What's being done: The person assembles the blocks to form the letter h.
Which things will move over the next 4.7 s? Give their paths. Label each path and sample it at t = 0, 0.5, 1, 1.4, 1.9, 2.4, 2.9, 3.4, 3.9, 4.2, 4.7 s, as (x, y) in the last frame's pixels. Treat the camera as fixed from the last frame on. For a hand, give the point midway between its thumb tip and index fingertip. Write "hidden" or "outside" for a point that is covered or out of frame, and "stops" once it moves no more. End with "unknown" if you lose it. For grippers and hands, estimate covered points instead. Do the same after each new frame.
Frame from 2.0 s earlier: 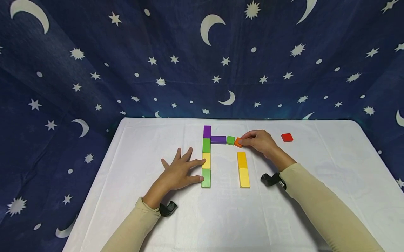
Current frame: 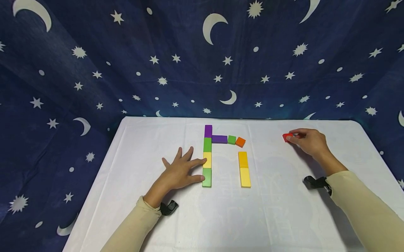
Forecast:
red square block: (288, 137) (287, 137) (272, 140) (261, 143) (251, 144) (242, 146) (242, 147) (243, 151) stops
right hand: (292, 135) (290, 135) (275, 137) (264, 141) (255, 142) (247, 144) (246, 145) (247, 149) (247, 152) (245, 159) (246, 158)

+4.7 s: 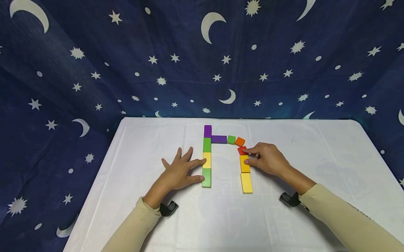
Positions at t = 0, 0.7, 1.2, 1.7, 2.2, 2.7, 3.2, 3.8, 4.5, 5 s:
right hand: (246, 157) (246, 159) (247, 159) (248, 162) (247, 164) (247, 181) stops

